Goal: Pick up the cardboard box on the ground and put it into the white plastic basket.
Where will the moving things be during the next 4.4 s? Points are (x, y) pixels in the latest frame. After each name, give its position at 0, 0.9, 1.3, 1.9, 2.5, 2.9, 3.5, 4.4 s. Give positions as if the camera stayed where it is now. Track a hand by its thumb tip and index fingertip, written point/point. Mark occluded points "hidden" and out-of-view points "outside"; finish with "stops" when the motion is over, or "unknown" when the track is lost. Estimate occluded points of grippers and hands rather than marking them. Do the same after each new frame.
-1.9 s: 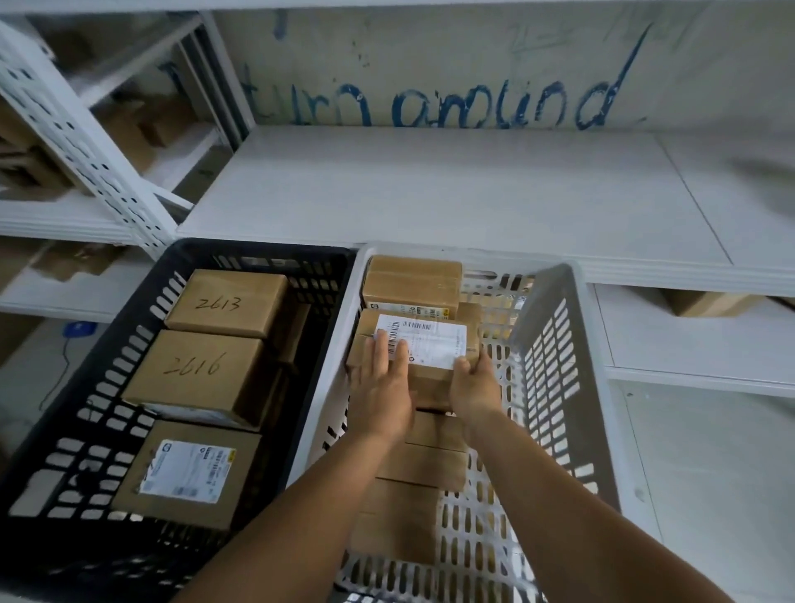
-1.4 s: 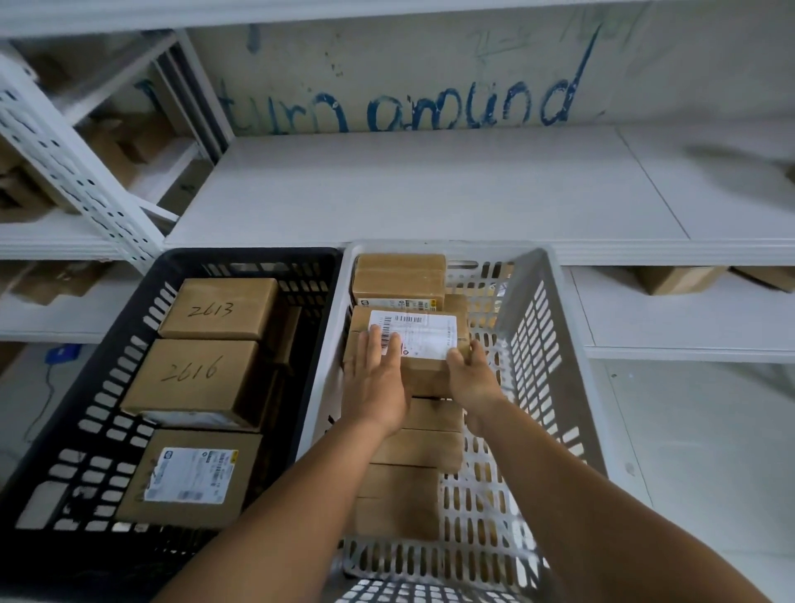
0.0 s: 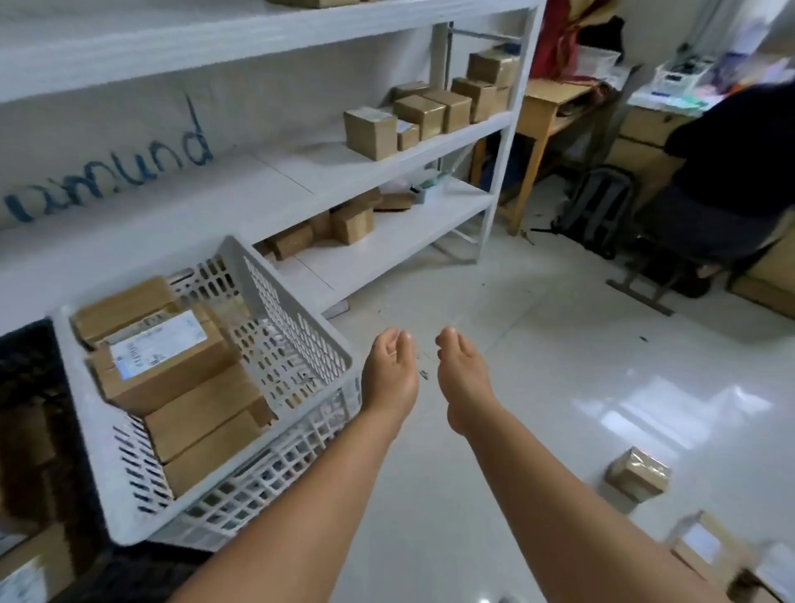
small taped cardboard box: hidden outside outside outside outside outside (765, 590) outside
left hand: (404, 330)/(396, 325) outside outside (768, 553)/(746, 541) (687, 576)/(666, 562) (691, 566)/(681, 566) (775, 530)/(756, 530) outside
right hand: (446, 334)/(431, 341) outside outside outside outside outside outside outside

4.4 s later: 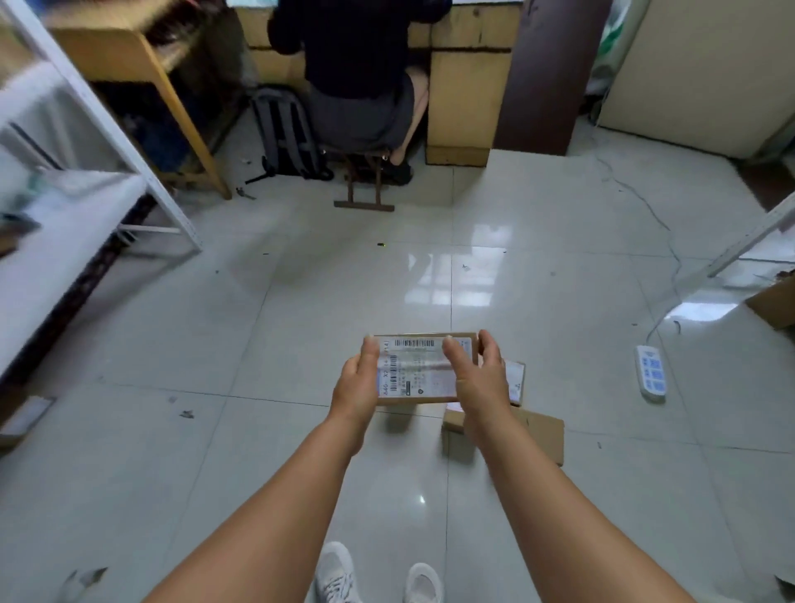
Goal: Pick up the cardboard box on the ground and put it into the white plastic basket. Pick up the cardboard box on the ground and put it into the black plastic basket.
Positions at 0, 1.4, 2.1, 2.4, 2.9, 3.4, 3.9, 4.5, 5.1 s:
small taped cardboard box: (425, 368) outside outside outside outside outside outside outside outside
left hand: (371, 334)/(389, 352) outside unknown
right hand: (446, 340)/(476, 328) outside outside outside outside outside outside outside outside

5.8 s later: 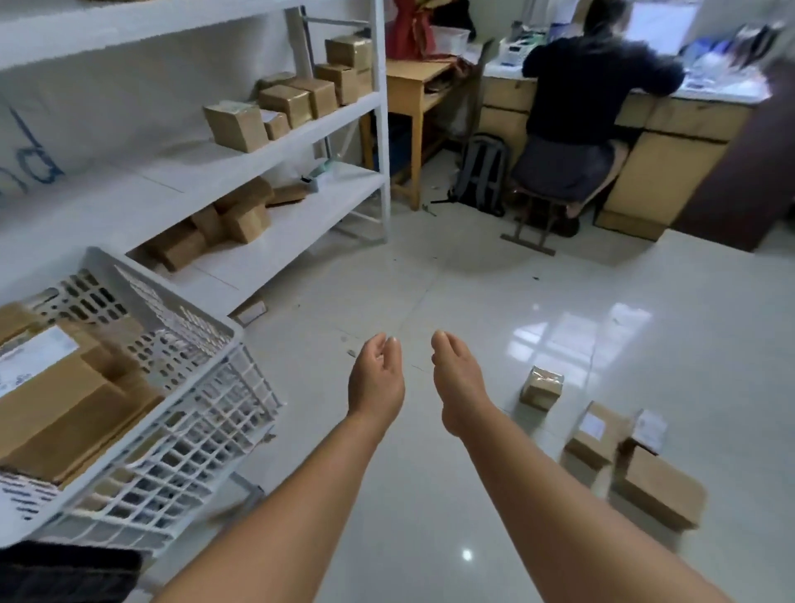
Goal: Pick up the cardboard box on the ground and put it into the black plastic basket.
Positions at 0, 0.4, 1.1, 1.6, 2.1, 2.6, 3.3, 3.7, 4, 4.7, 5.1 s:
cardboard box marked 2612: (662, 487) (662, 487) (662, 487) (662, 487) (662, 487) (663, 487) (737, 426) (754, 347) (739, 292) (582, 298) (429, 396)
left hand: (390, 335)/(382, 329) (606, 362)/(590, 363) (739, 386)/(743, 400) (709, 402)/(721, 411) (666, 444)/(659, 451) (649, 458)/(633, 460) (704, 398)/(695, 390) (710, 323)/(694, 315) (685, 281)/(676, 269) (519, 312)/(507, 306) (347, 437)/(312, 435)
right hand: (437, 337)/(432, 336) (669, 380)/(643, 381) outside outside (732, 492)/(733, 501) (698, 497)/(702, 504) (794, 447)/(788, 443) outside (786, 300)/(783, 293) (601, 268)/(587, 270) (460, 325)/(443, 317)

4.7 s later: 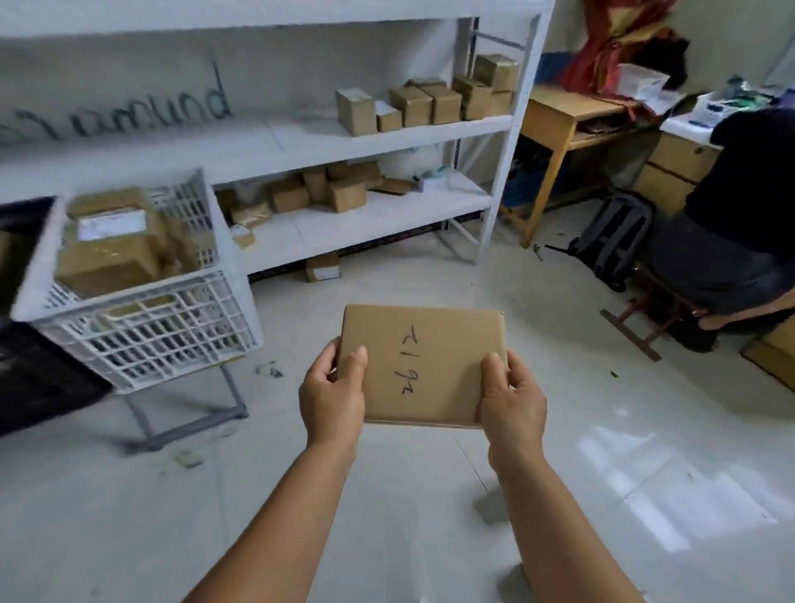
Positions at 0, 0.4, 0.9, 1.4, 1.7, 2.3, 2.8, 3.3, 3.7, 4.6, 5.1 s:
cardboard box marked 2612: (422, 366) (190, 357) outside outside outside outside outside outside outside hidden hidden
left hand: (358, 346)/(350, 335) (119, 351)/(114, 339) outside outside outside outside outside outside outside (197, 329)/(223, 317) (368, 379)/(389, 372)
right hand: (495, 354)/(481, 350) (281, 324)/(279, 311) (11, 327)/(28, 314) outside outside outside outside outside outside (231, 354)/(265, 348) (403, 429)/(425, 428)

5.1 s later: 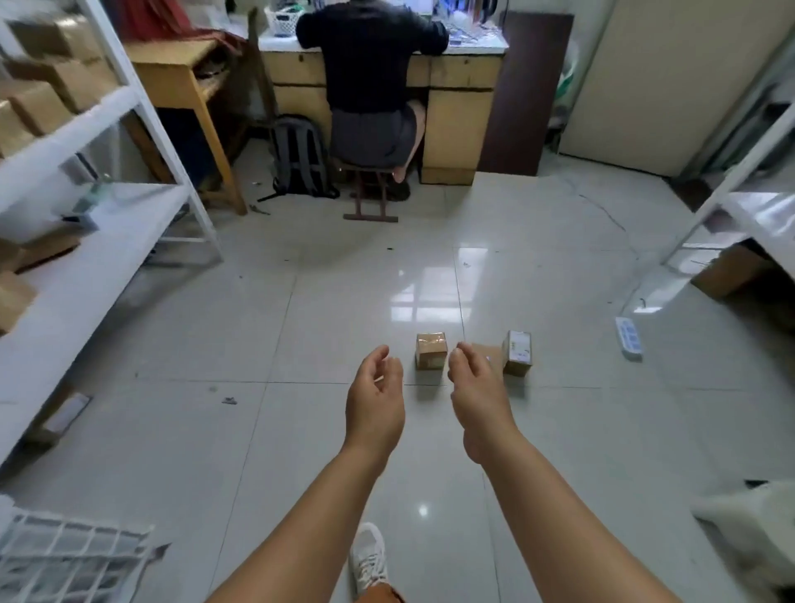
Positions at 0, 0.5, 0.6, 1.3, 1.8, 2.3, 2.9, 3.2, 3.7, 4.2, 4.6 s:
cardboard box marked 2617: (489, 358) (489, 358) (489, 358) (489, 358) (489, 358) (488, 365) (507, 326) (527, 287) (515, 231) (430, 217) (306, 275)
left hand: (391, 355)/(385, 339) (430, 293)/(429, 292) (440, 291)/(437, 291) (516, 275)/(503, 274) (497, 321)/(486, 316) (490, 347)/(482, 341) (496, 295)/(489, 305) (501, 254)/(495, 275) (481, 215)/(479, 221) (391, 214)/(389, 222) (232, 301)/(232, 304)
right hand: (456, 348)/(452, 339) (493, 296)/(489, 293) (503, 292)/(496, 290) (560, 298)/(555, 304) (525, 353)/(524, 358) (504, 376)/(499, 382) (535, 330)/(528, 335) (562, 285)/(552, 297) (550, 226)/(544, 233) (468, 198)/(462, 207) (360, 228)/(352, 241)

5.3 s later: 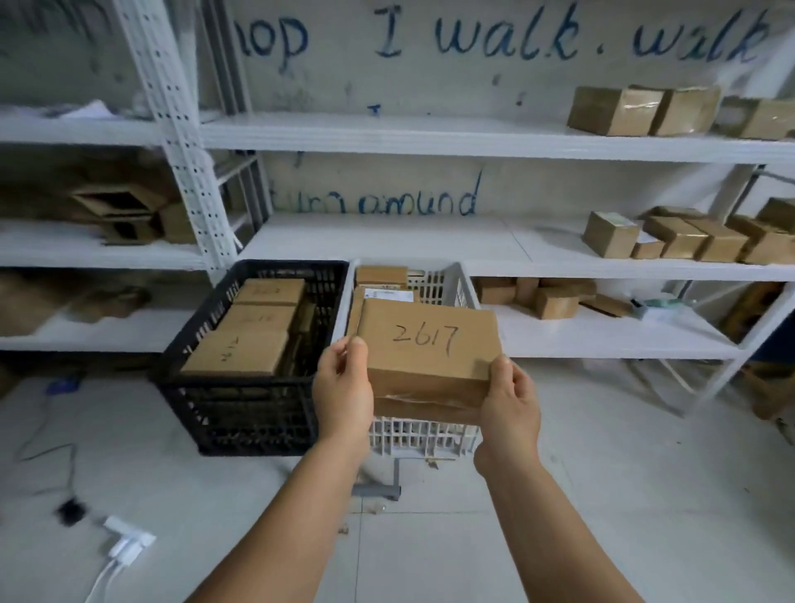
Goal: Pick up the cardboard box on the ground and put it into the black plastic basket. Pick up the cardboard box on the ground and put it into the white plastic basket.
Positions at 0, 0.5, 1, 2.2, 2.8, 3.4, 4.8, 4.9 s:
cardboard box marked 2617: (427, 357) (339, 305) (285, 295) (311, 311) (312, 330) (304, 338) (286, 333) (286, 333)
left hand: (356, 338)/(363, 340) (280, 291)/(284, 294) (244, 259)/(241, 264) (327, 283)/(327, 282) (323, 308)/(329, 303) (317, 316)/(329, 308) (375, 345)/(389, 355) (403, 363)/(415, 374)
right hand: (505, 359)/(493, 359) (394, 296)/(387, 300) (322, 297)/(329, 304) (309, 330)/(302, 334) (303, 346)/(298, 341) (306, 343)/(303, 344) (409, 384)/(399, 381) (439, 407)/(424, 401)

